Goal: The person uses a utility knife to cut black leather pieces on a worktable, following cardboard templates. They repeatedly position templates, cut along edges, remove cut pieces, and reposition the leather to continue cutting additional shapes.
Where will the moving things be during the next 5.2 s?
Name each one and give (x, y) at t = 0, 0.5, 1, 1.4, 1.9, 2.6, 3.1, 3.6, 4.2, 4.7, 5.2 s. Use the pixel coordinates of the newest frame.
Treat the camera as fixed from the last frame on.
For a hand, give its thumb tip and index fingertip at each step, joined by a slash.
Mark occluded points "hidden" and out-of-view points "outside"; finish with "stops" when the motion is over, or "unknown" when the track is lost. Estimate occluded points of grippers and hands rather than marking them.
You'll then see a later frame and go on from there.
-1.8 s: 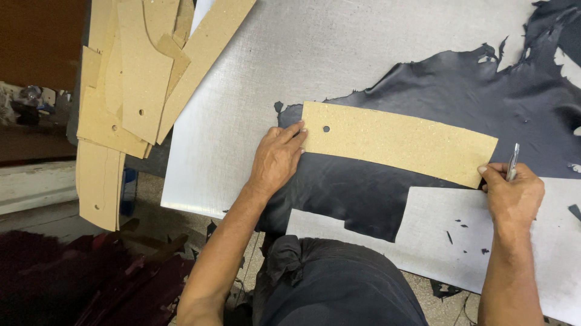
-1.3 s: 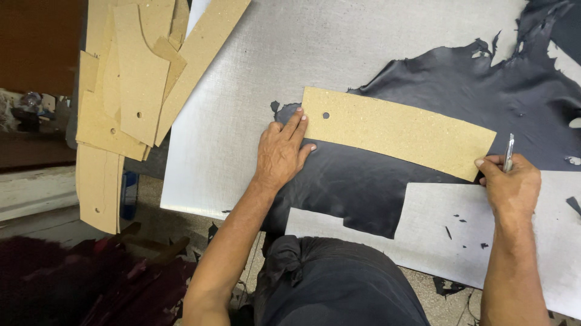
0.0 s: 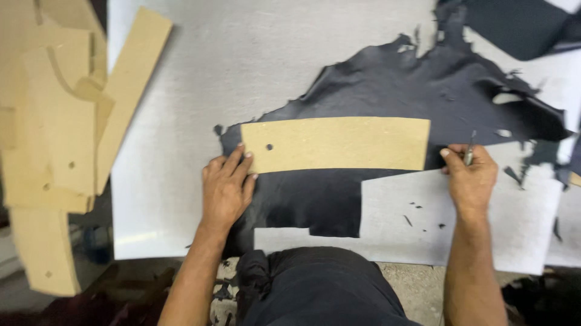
metal utility knife: (469, 150) (419, 181) (432, 170) (482, 155) (257, 120) (438, 125) (427, 139) (322, 194) (291, 195) (266, 195) (277, 177)
left hand: (254, 175)/(249, 155) (251, 177)/(246, 156) (249, 171)/(249, 151) (240, 171)/(235, 151) (322, 188)/(316, 151) (309, 186)/(302, 155) (400, 164)/(411, 132) (314, 139)/(326, 137) (301, 129)/(322, 133) (297, 134)/(328, 131) (279, 156)/(318, 133)
right hand: (442, 150)/(447, 147) (417, 176)/(418, 166) (421, 167)/(422, 162) (471, 165)/(473, 149) (277, 131)/(259, 116) (464, 137)/(447, 124) (427, 151)/(429, 139) (323, 202)/(325, 190) (258, 150)/(265, 144) (267, 204)/(270, 196) (293, 187)/(281, 170)

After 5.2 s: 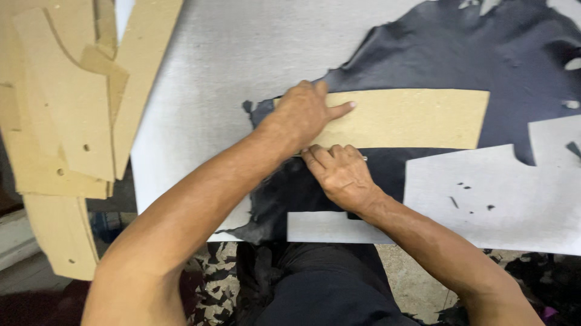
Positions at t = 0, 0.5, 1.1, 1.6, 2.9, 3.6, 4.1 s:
long curved cardboard template: (381, 119) (381, 119) (148, 288) outside hidden hidden hidden
metal utility knife: (307, 154) (483, 155) (360, 206) (327, 260) (467, 167) stops
left hand: (306, 132)/(350, 105) (297, 132)/(337, 107) outside outside (229, 162)/(226, 156) (278, 96)/(270, 92) (278, 98)/(273, 86)
right hand: (324, 165)/(311, 147) (515, 165)/(503, 158) (347, 211)/(340, 204) (335, 265)/(320, 261) unknown

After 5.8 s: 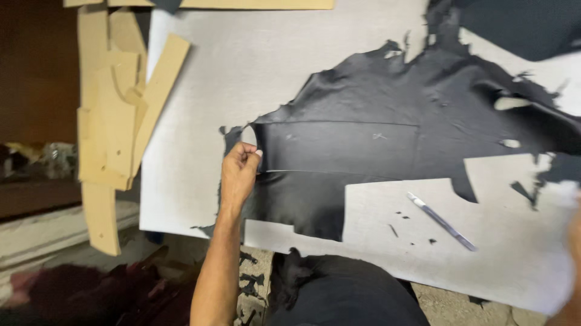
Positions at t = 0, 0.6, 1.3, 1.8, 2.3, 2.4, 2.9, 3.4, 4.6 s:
marked black leather strip: (338, 147) (352, 144) (379, 149) (303, 160) (303, 147) stops
matte dark leather strip: (517, 32) (517, 32) (517, 32) (517, 32) (435, 212) (429, 221) (427, 125) (355, 160) (344, 157)
left hand: (263, 152)/(263, 152) (294, 139)/(295, 140) (355, 156)/(353, 157) (213, 163)/(215, 161) (404, 225)/(417, 187) (396, 217)/(407, 189) (321, 135)/(329, 123) (267, 166)/(264, 139) (275, 191)/(283, 171)
right hand: (535, 192)/(545, 195) (502, 187)/(504, 190) (497, 187)/(500, 192) (566, 66)/(559, 44) (442, 216)/(442, 208) (464, 194)/(458, 181) (440, 141)/(433, 129) (356, 191)/(364, 170) (370, 189)/(373, 160)

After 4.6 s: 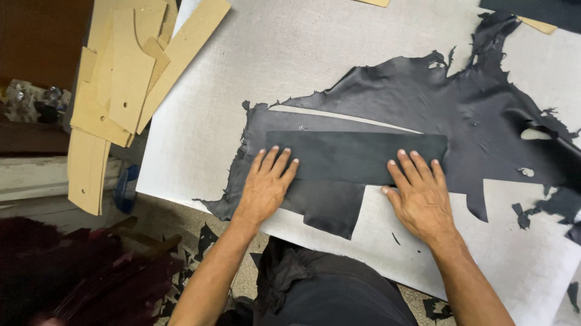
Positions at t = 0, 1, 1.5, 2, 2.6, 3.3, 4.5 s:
metal utility knife: (454, 234) (454, 234) (454, 234) (454, 234) (494, 229) (489, 249) (489, 249)
large ragged black leather hide: (427, 104) (427, 104) (427, 104) (427, 104) (428, 107) (422, 104) (361, 88)
marked black leather strip: (331, 126) (336, 145) (554, 30) hidden hidden hidden hidden
matte dark leather strip: (354, 157) (315, 151) (492, 53) (556, 21) hidden hidden hidden
cardboard template with curved notch: (130, 74) (130, 74) (130, 74) (130, 74) (130, 74) (130, 74) (113, 112)
left hand: (286, 177)/(298, 158) (255, 139)/(252, 106) (386, 22)/(373, 27) (289, 41)/(281, 32) (251, 164)/(243, 147) (272, 186)/(269, 149) (143, 143)/(144, 131)
right hand: (381, 191)/(388, 164) (385, 166)/(394, 163) outside (550, 177)/(558, 172) (485, 247)/(493, 244) (325, 191)/(365, 169) (255, 225)/(260, 205)

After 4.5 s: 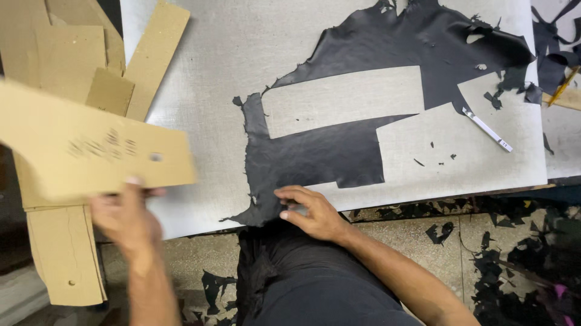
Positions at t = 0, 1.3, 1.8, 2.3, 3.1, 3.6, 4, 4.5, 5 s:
cardboard template with curved notch: (95, 149) hidden hidden (367, 129) (426, 124) (318, 153) (335, 107) (308, 163) (319, 162)
bunch of cardboard templates: (113, 89) (85, 99) (58, 98) outside (116, 122) (128, 132) stops
left hand: (136, 178)/(130, 166) (129, 145)/(95, 130) (80, 141)/(53, 122) (36, 146)/(19, 113) (144, 170)/(136, 148) (267, 173)/(264, 158) (280, 189)/(277, 173) (250, 175)/(251, 174) (271, 189)/(255, 163)

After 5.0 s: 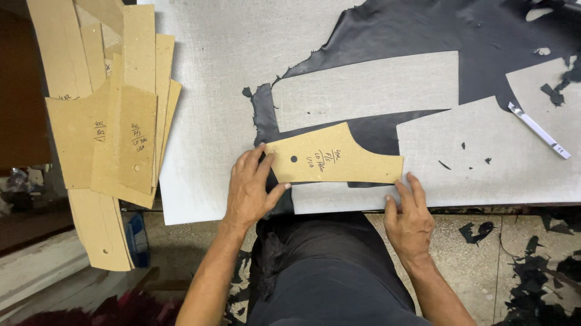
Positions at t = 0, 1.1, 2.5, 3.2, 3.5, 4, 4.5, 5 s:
metal utility knife: (539, 130) (539, 130) (341, 119) (357, 144) (390, 158) (434, 128) (281, 170) (279, 181)
small black leather offcut: hidden hidden hidden (374, 130) (374, 130) (408, 132) hidden hidden
left hand: (282, 180)/(266, 153) (274, 181)/(262, 151) (346, 168)/(292, 147) (367, 173)/(339, 134) (369, 173)/(338, 135) (365, 174)/(338, 137) (317, 136)/(327, 133) (317, 140)/(336, 136)
right hand: (387, 198)/(394, 184) (394, 195)/(397, 182) (361, 124)/(346, 116) (369, 157)/(363, 145) (408, 163)/(402, 158) (475, 144)/(471, 143) (292, 178)/(293, 165) (286, 185)/(287, 175)

